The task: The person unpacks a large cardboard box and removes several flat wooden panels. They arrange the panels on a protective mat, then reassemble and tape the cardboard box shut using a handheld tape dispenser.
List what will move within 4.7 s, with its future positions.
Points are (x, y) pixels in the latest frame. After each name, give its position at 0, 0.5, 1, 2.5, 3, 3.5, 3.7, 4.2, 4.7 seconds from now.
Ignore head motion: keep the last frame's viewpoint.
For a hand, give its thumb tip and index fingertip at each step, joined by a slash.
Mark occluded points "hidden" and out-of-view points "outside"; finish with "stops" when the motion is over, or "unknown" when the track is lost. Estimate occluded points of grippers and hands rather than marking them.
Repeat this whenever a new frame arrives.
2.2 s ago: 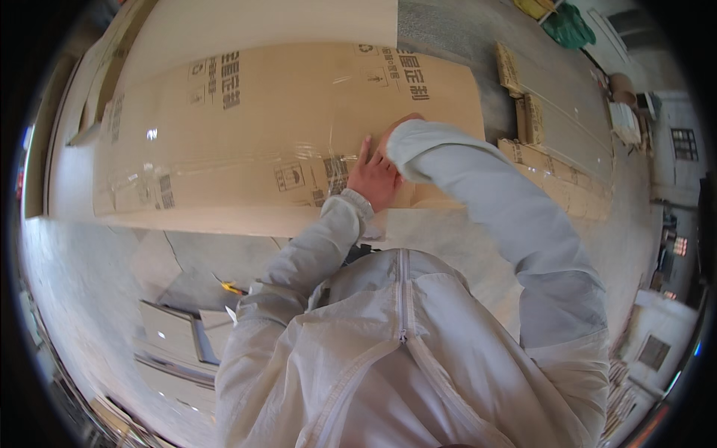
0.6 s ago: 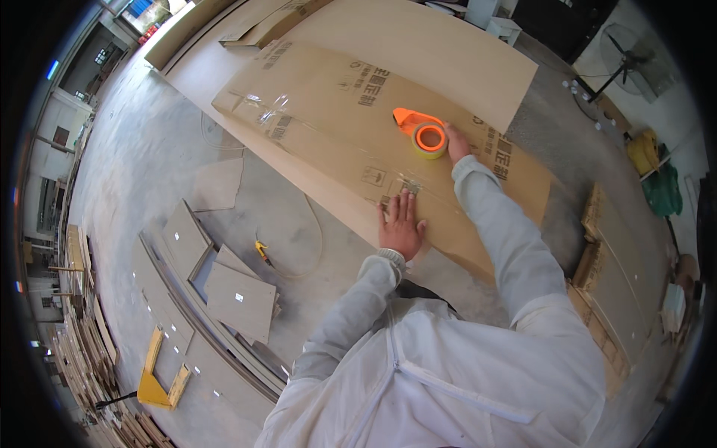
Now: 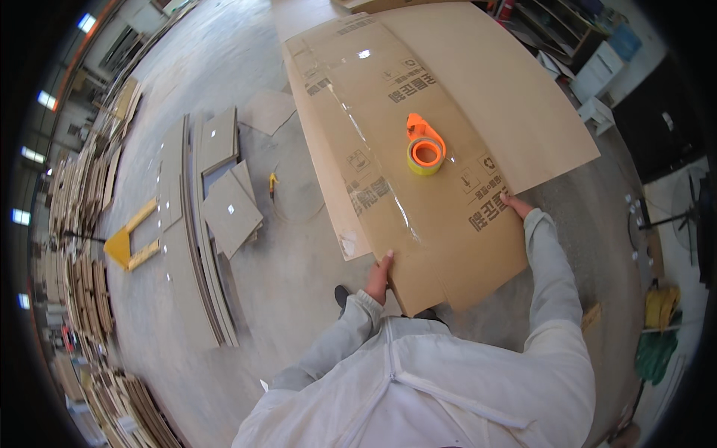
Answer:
long printed cardboard box: (398, 140) (395, 140) (392, 147) (394, 150) (396, 159) stops
left hand: (391, 255)/(395, 255) (376, 258)/(384, 259) (382, 279)/(372, 293) (388, 294)/(392, 298) (387, 301)/(375, 298) (414, 284)/(353, 277) (418, 292)/(361, 277) (414, 291)/(352, 284) (400, 293)/(348, 287)
right hand: (499, 193)/(494, 195) (494, 203)/(487, 205) (507, 232)/(515, 230) (508, 237)/(498, 240) (504, 255)/(498, 254) (505, 258)/(501, 252) (503, 250)/(496, 249) (503, 254)/(496, 253) (501, 256)/(495, 258)

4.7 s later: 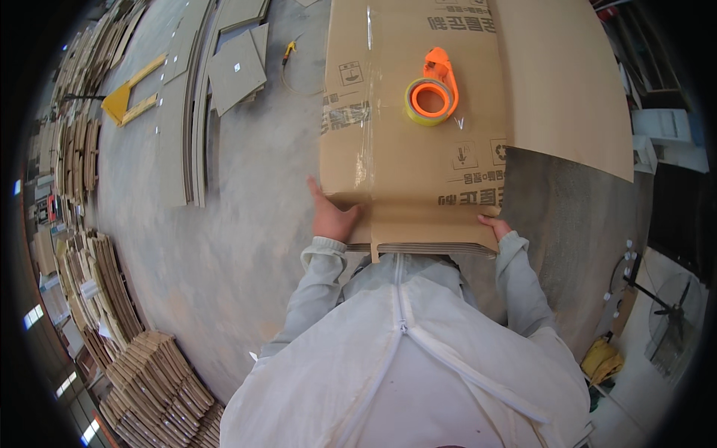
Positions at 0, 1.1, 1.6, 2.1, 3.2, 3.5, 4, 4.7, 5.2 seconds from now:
orange tape dispenser: (432, 91) (432, 91) (432, 91) (432, 91) (432, 91) (419, 90) (392, 145) (374, 286) (339, 249)
long printed cardboard box: (414, 72) (413, 69) (421, 60) (407, 63) (402, 68) (367, 91) (374, 103) (353, 168) (410, 58)
left hand: (361, 203)/(313, 180) (317, 210)/(335, 204) (333, 184)/(343, 188) (319, 173)/(328, 162) (390, 165)/(374, 153) (386, 185)/(365, 172) (385, 191)/(384, 181) (376, 241)/(384, 241) (399, 152)/(400, 150)
right hand: (479, 215)/(473, 212) (484, 223)/(481, 218) (526, 198)/(514, 196) (529, 174)/(516, 173) (497, 134)/(506, 115) (439, 83)/(440, 58) (418, 117)/(399, 98) (431, 229)/(394, 219) (394, 203)/(367, 197)

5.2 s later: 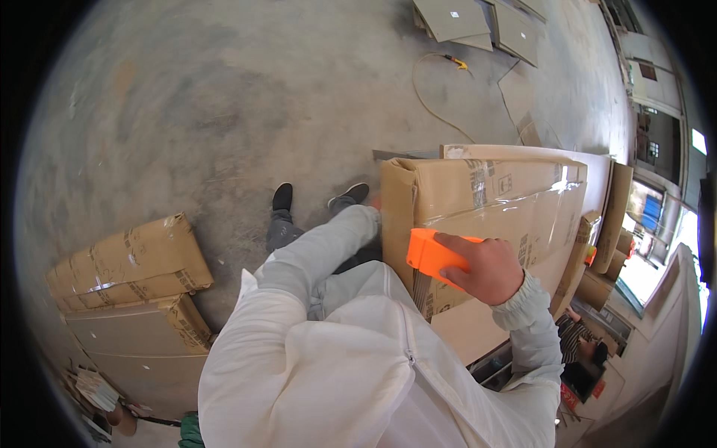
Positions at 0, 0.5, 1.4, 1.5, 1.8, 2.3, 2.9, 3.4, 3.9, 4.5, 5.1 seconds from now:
orange tape dispenser: (441, 256) (479, 234) (520, 233) (524, 237) (519, 279) (433, 353) (413, 380) (412, 345) (422, 326) (431, 317) (508, 296)
long printed cardboard box: (495, 215) (495, 217) (513, 214) (508, 215) (503, 217) (493, 221) (493, 221) (493, 221) (495, 214) (497, 248) (518, 266)
left hand: (394, 199)/(397, 199) (390, 211)/(393, 210) (457, 253)/(473, 221) (455, 253)/(473, 221) (480, 238)/(493, 215) (405, 309)/(409, 314) (380, 340)/(390, 338) (339, 238)/(350, 247) (400, 252)/(407, 252) (364, 242)/(381, 235) (431, 283)/(433, 256)
right hand: (448, 271)/(441, 236) (478, 257)/(468, 231) (488, 235)/(489, 218) (495, 238)/(499, 220) (510, 281)/(526, 265) (436, 348)/(439, 319) (422, 361)/(415, 340) (421, 324)/(418, 300) (436, 313)/(429, 289) (434, 310)/(421, 288) (509, 288)/(501, 268)

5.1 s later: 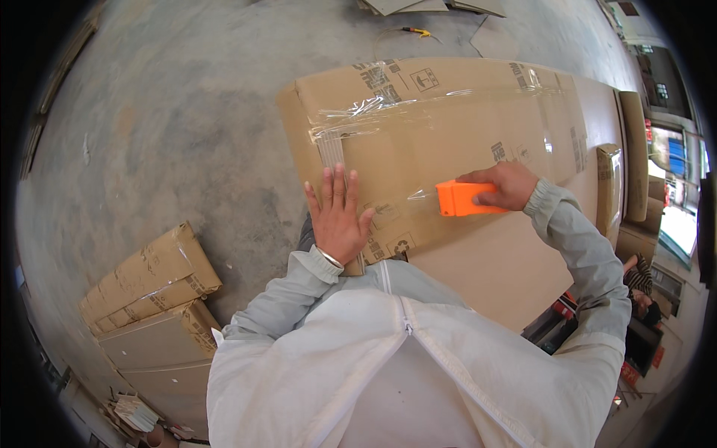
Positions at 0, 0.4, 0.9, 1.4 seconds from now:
orange tape dispenser: (468, 198) (479, 190) (482, 184) (474, 220)
left hand: (372, 211)/(359, 175) (410, 227)/(421, 194) (418, 221)/(431, 190) (452, 203)/(453, 180)
right hand: (484, 203)/(467, 180) (490, 190)/(479, 173) (455, 202)/(463, 194) (484, 227)/(488, 203)

